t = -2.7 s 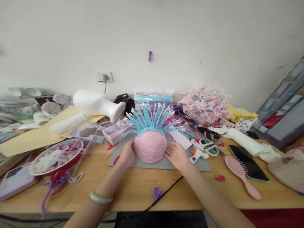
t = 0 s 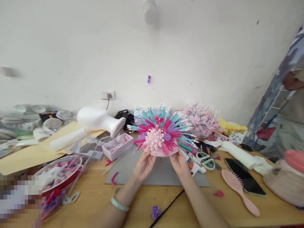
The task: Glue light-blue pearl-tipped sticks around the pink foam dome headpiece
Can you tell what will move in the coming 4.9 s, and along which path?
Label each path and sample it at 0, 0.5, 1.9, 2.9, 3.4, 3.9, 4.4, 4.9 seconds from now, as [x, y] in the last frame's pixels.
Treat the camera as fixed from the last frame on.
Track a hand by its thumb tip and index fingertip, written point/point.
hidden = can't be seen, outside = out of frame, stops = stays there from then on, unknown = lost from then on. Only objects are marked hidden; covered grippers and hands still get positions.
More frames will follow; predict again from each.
pink dome headpiece with blue sticks and flowers: [161, 134] [161, 136] [161, 138] [154, 138] [155, 140] stops
scissors with pale green handles: [204, 160] [204, 160] [204, 160] [204, 160] [204, 160] [204, 160] [208, 165] [208, 162]
left hand: [151, 151]/[150, 143] [155, 152]/[154, 145] [158, 157]/[157, 148] [156, 157]/[155, 150] [158, 159]/[156, 151] stops
right hand: [177, 147]/[174, 139] [175, 149]/[174, 143] [175, 149]/[172, 141] [165, 153]/[165, 150] [203, 150]/[199, 152] [202, 152]/[206, 156] [201, 160]/[208, 159] [199, 154]/[201, 154]

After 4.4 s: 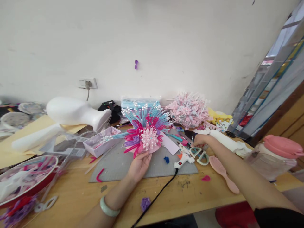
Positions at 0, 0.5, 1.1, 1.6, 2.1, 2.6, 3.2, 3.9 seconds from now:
pink dome headpiece with blue sticks and flowers: [145, 132] [146, 133] [148, 136] [147, 141] [147, 147] stops
folded light-blue pearl-tipped stick: hidden hidden [191, 121] [174, 149] [168, 157] [184, 148] [173, 146] [171, 148]
left hand: [148, 151]/[146, 142] [148, 152]/[146, 144] [149, 155]/[147, 145] [151, 160]/[149, 151] [149, 172]/[151, 167] [177, 160]/[174, 165] [173, 161]/[170, 165] [168, 155]/[167, 160]
right hand: [191, 148]/[197, 148] [189, 143]/[191, 143] [197, 112]/[197, 116] [171, 146]/[174, 151] [167, 155]/[168, 160] [176, 153]/[175, 154] [174, 142]/[170, 145] [174, 142]/[172, 145]

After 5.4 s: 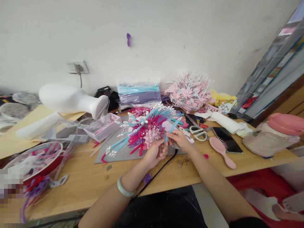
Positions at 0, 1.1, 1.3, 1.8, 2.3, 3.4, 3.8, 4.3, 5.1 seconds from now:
folded light-blue pearl-tipped stick: [171, 129] [168, 129] [168, 130] [168, 129] [176, 133] [176, 140] [175, 137] stops
left hand: [167, 138]/[167, 144] [164, 137]/[162, 144] [164, 137]/[162, 144] [166, 139]/[164, 145] [176, 148]/[174, 158] [174, 146]/[172, 155] [173, 144]/[172, 154] stops

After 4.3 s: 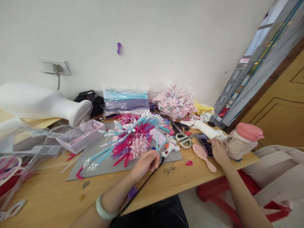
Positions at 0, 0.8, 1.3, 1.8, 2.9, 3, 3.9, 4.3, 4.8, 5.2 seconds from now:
folded light-blue pearl-tipped stick: [161, 144] [161, 144] [161, 144] [161, 143] [160, 141] [161, 141] [162, 141] [174, 157] [177, 149] [178, 153]
left hand: [160, 152]/[158, 161] [160, 152]/[158, 161] [159, 151]/[158, 160] [159, 151]/[159, 159] [162, 153]/[162, 161] [162, 154]/[162, 161] [162, 155]/[163, 162] [163, 160]/[161, 169] [160, 158]/[162, 161] [160, 156]/[162, 160]
right hand: [213, 142]/[207, 142] [212, 141]/[207, 144] [213, 142]/[209, 146] [219, 147]/[213, 148] [213, 146]/[210, 148] [214, 147]/[211, 148] [219, 147]/[213, 150] [167, 162]/[164, 162] [163, 155]/[164, 157] [164, 155]/[161, 157]

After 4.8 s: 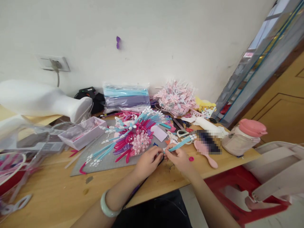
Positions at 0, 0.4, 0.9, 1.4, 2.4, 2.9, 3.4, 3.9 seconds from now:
folded light-blue pearl-tipped stick: [179, 145] [179, 149] [180, 151] [178, 151] [165, 137] [166, 133] [175, 145] [170, 150]
left hand: [162, 154]/[164, 157] [161, 153]/[164, 156] [162, 152]/[164, 157] [160, 151]/[161, 156] [156, 143]/[154, 149] [157, 143]/[155, 149] [159, 150]/[161, 153] [157, 152]/[159, 155]
right hand: [165, 152]/[165, 153] [165, 152]/[163, 153] [165, 154]/[165, 156] [165, 152]/[164, 155] [199, 137]/[210, 132] [180, 140]/[180, 140] [160, 149]/[162, 151] [161, 149]/[160, 154]

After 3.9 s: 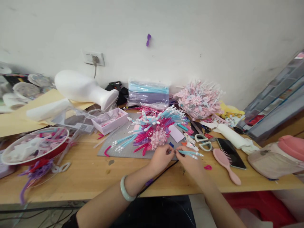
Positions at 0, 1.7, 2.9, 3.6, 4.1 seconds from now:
folded light-blue pearl-tipped stick: [188, 153] [171, 156] hidden [218, 143] [176, 132]
left hand: [174, 152]/[175, 155] [138, 124]/[139, 124] [144, 155]/[147, 152] [148, 154]/[151, 149] [160, 142]/[158, 147]
right hand: [178, 150]/[177, 154] [156, 155]/[156, 160] [169, 135]/[164, 134] [196, 139]/[194, 142] [164, 132]/[163, 135]

